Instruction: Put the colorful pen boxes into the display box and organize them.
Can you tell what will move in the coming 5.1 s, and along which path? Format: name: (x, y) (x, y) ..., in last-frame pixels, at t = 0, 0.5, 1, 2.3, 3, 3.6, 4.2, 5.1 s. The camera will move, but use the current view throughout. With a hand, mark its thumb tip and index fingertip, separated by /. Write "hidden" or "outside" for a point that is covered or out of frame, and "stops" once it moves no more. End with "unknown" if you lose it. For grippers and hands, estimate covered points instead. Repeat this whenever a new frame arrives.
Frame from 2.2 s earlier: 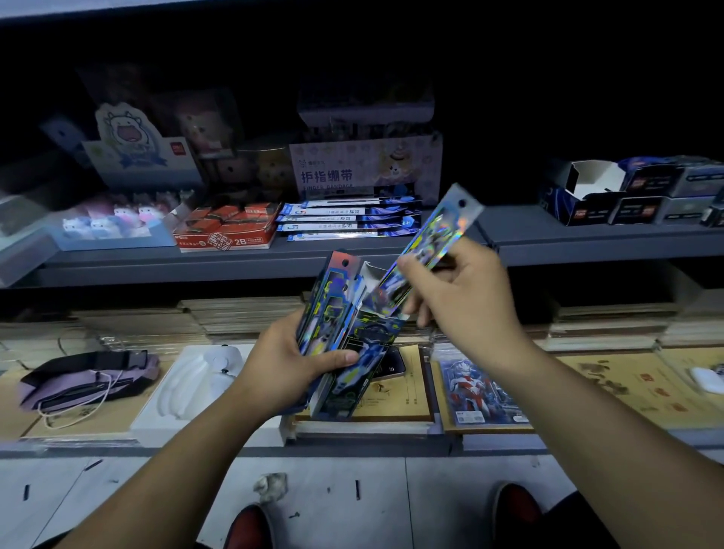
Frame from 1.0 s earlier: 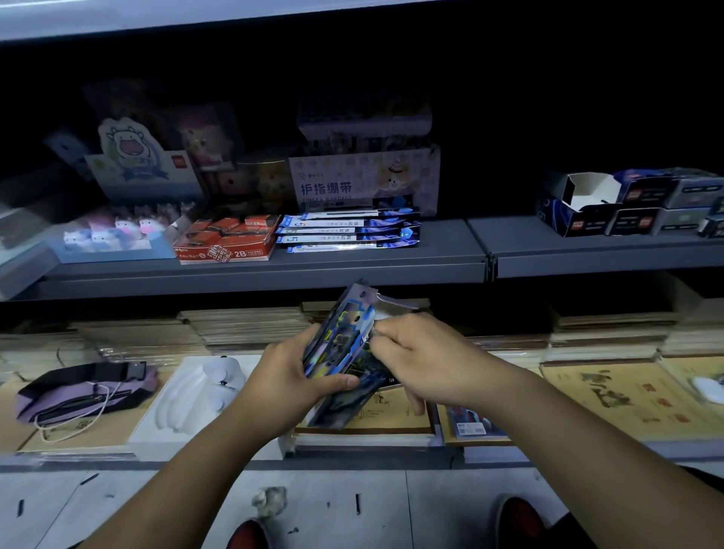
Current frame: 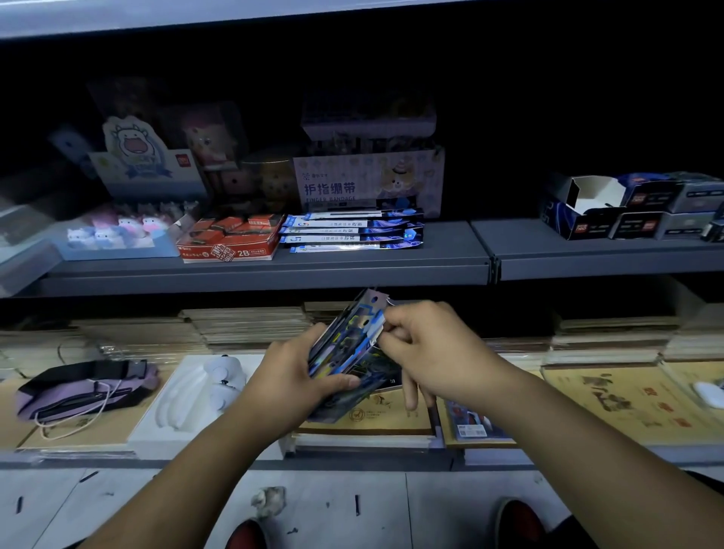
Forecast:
bunch of holographic pen packs: (347, 335) (344, 330) (350, 336) (344, 329) (349, 332) (342, 336) (338, 333) (326, 323)
holographic pen pack: hidden hidden hidden hidden hidden (353, 330) (349, 331) (418, 262)
right hand: (386, 330)/(384, 352) (381, 322)/(376, 323) (391, 331)/(385, 347) (384, 319)/(383, 313) (391, 324)/(375, 318) (364, 320)/(367, 312) (359, 328)/(367, 331) (433, 251)/(446, 244)

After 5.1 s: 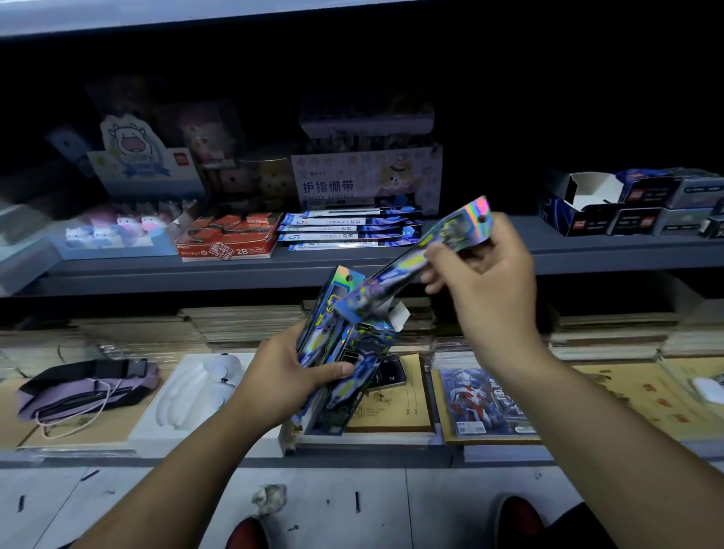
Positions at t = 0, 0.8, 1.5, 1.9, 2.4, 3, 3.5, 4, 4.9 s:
dark blue printed pen display box: (358, 368) (363, 365) (361, 362) (361, 364) (360, 368) (359, 380) (357, 380) (356, 391) (354, 354)
bunch of holographic pen packs: (325, 320) (336, 319) (342, 323) (348, 330) (346, 328) (340, 327) (334, 326) (334, 326) (320, 319)
holographic pen pack: (416, 259) (397, 293) (392, 314) hidden hidden hidden hidden hidden hidden
holographic pen pack: hidden hidden hidden hidden hidden hidden (346, 325) (349, 327) (419, 267)
left hand: (353, 368)/(337, 343) (357, 367)/(346, 342) (357, 366)/(346, 336) (358, 371)/(351, 339) (357, 371)/(346, 339) (360, 375)/(349, 347) (361, 374)/(348, 344) (365, 376)/(352, 340) (346, 360)/(332, 342)
right hand: (431, 248)/(444, 241) (402, 281)/(414, 272) (387, 308)/(388, 319) (384, 328)/(397, 349) (383, 320)/(375, 337) (362, 314)/(361, 288) (356, 317)/(368, 296) (350, 323)/(356, 323) (436, 251)/(440, 253)

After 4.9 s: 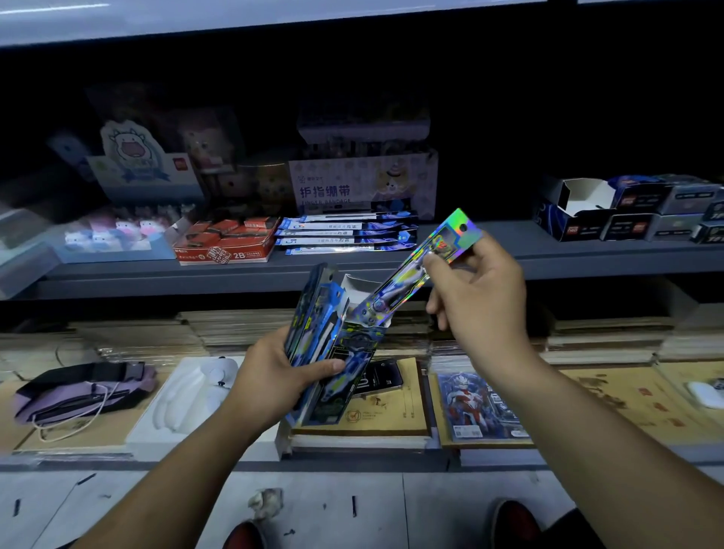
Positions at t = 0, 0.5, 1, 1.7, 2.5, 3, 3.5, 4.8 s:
dark blue printed pen display box: (350, 358) (353, 369) (358, 368) (357, 370) (356, 358) (356, 363) (355, 372) (351, 367)
bunch of holographic pen packs: (316, 323) (332, 325) (337, 329) (330, 324) (325, 318) (325, 320) (334, 329) (320, 319)
holographic pen pack: (413, 272) (382, 309) hidden hidden (374, 304) hidden hidden hidden
holographic pen pack: hidden hidden hidden hidden hidden hidden (343, 334) (421, 269)
left hand: (341, 364)/(328, 346) (353, 372)/(341, 345) (356, 374)/(343, 346) (357, 369)/(343, 343) (353, 364)/(340, 341) (353, 365)/(339, 342) (360, 377)/(346, 344) (346, 368)/(322, 367)
right hand: (430, 256)/(434, 258) (374, 319)/(382, 327) (377, 320)/(376, 334) (358, 337)/(355, 320) (383, 294)/(383, 288) (372, 310)/(365, 317) (362, 312)/(375, 325) (440, 242)/(450, 243)

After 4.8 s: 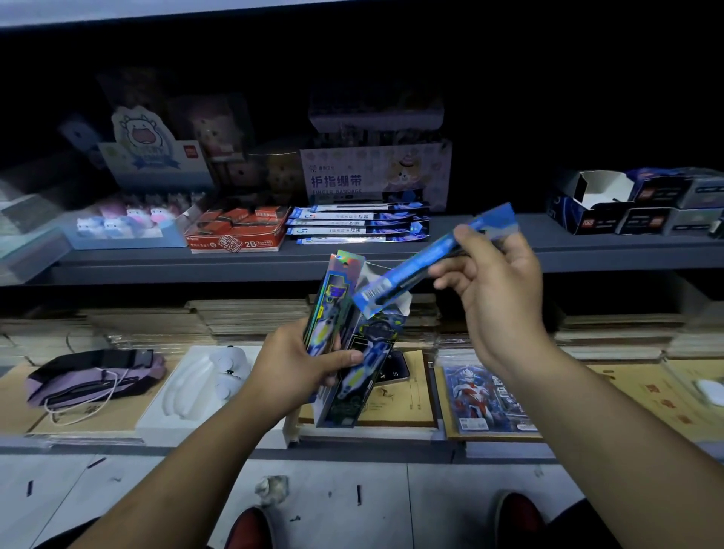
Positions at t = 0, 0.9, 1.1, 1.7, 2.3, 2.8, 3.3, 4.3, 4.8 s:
dark blue printed pen display box: (362, 357) (365, 342) (365, 342) (366, 342) (362, 345) (365, 353) (369, 355) (373, 354) (378, 356)
bunch of holographic pen packs: (331, 308) (330, 302) (331, 303) (333, 302) (337, 306) (344, 311) stops
holographic pen pack: (436, 259) (449, 243) (451, 238) (405, 275) (393, 299) hidden hidden hidden hidden
holographic pen pack: hidden hidden hidden hidden hidden hidden hidden (354, 317) (377, 299)
left hand: (357, 357)/(333, 356) (357, 355)/(329, 352) (356, 354)/(329, 352) (361, 350)/(333, 349) (358, 356)/(330, 353) (364, 361)/(337, 351) (362, 367)/(337, 355) (370, 368)/(341, 361) (369, 369)/(343, 364)
right hand: (455, 232)/(466, 233) (456, 241)/(475, 211) (457, 236)/(470, 210) (411, 267)/(411, 253) (401, 281)/(402, 285) (387, 318)/(390, 335) (375, 332)/(388, 347) (377, 296)/(386, 291) (401, 263)/(406, 274)

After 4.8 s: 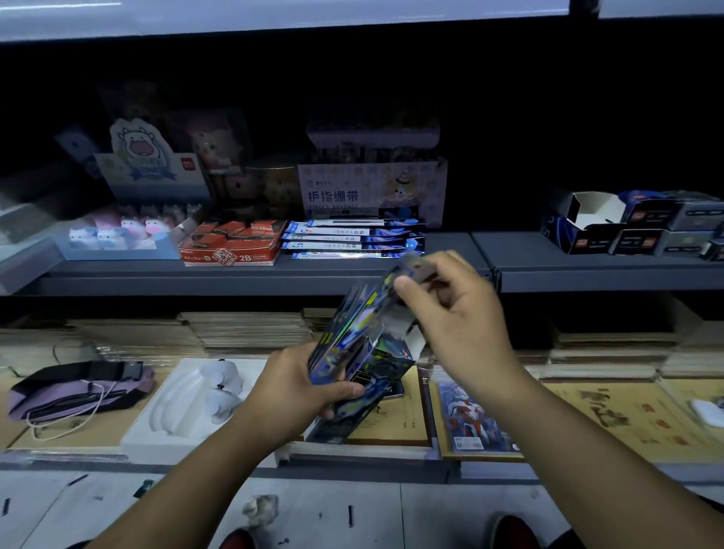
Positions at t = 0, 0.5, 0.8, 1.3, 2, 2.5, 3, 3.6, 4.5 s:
dark blue printed pen display box: (371, 374) (361, 372) (356, 362) (358, 350) (365, 359) (363, 369) (356, 371) (352, 361) (364, 392)
bunch of holographic pen packs: (339, 331) (327, 313) (323, 317) (328, 318) (341, 332) (343, 340) (335, 328) (324, 320) (338, 336)
holographic pen pack: (371, 317) (415, 271) (459, 253) (392, 291) (393, 329) hidden hidden hidden hidden
left hand: (362, 388)/(336, 382) (355, 373)/(327, 371) (351, 366)/(318, 366) (354, 363)/(327, 363) (353, 376)/(327, 375) (353, 381)/(333, 382) (354, 377)/(329, 368) (349, 368)/(319, 365) (365, 392)/(331, 385)
right hand: (395, 281)/(400, 292) (413, 268)/(417, 275) (458, 247)/(462, 255) (379, 304)/(390, 314) (381, 334)/(400, 350) (367, 351)/(376, 361) (352, 347)/(368, 343) (380, 323)/(371, 322) (367, 330)/(390, 319)

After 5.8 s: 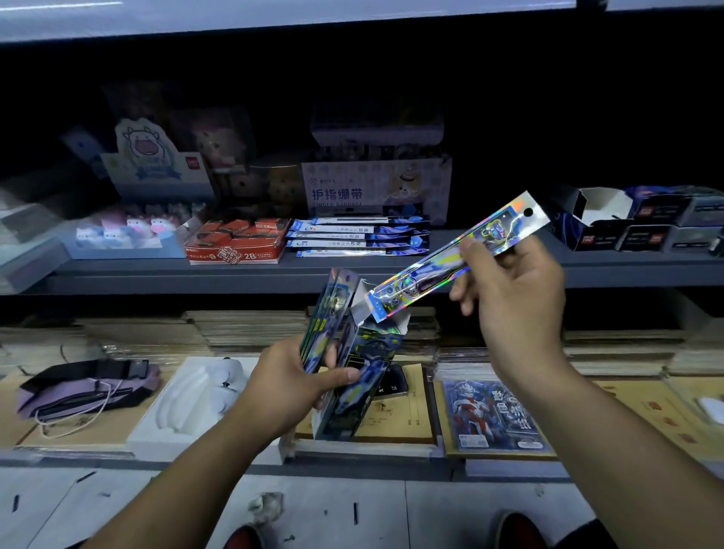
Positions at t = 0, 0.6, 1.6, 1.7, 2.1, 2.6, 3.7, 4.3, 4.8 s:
dark blue printed pen display box: (362, 368) (366, 356) (361, 353) (362, 351) (367, 354) (356, 361) (370, 386) (360, 397) (350, 356)
bunch of holographic pen packs: (328, 320) (323, 315) (327, 322) (330, 321) (338, 327) (335, 323) (343, 336) (335, 316) (311, 316)
holographic pen pack: (456, 258) (407, 284) (388, 325) hidden hidden hidden hidden hidden hidden
holographic pen pack: hidden hidden hidden hidden hidden hidden (357, 336) (370, 323) (456, 251)
left hand: (356, 371)/(322, 373) (363, 369)/(349, 332) (356, 371)/(349, 338) (357, 371)/(348, 336) (361, 374)/(350, 344) (359, 370)/(349, 339) (373, 386)/(355, 367) (367, 379)/(352, 361) (348, 360)/(334, 330)
right hand: (468, 241)/(472, 251) (400, 286)/(405, 297) (395, 335)/(397, 349) (394, 348)/(413, 364) (376, 376)/(358, 346) (368, 337)/(371, 336) (389, 300)/(384, 290) (366, 319)/(389, 298) (470, 240)/(509, 225)

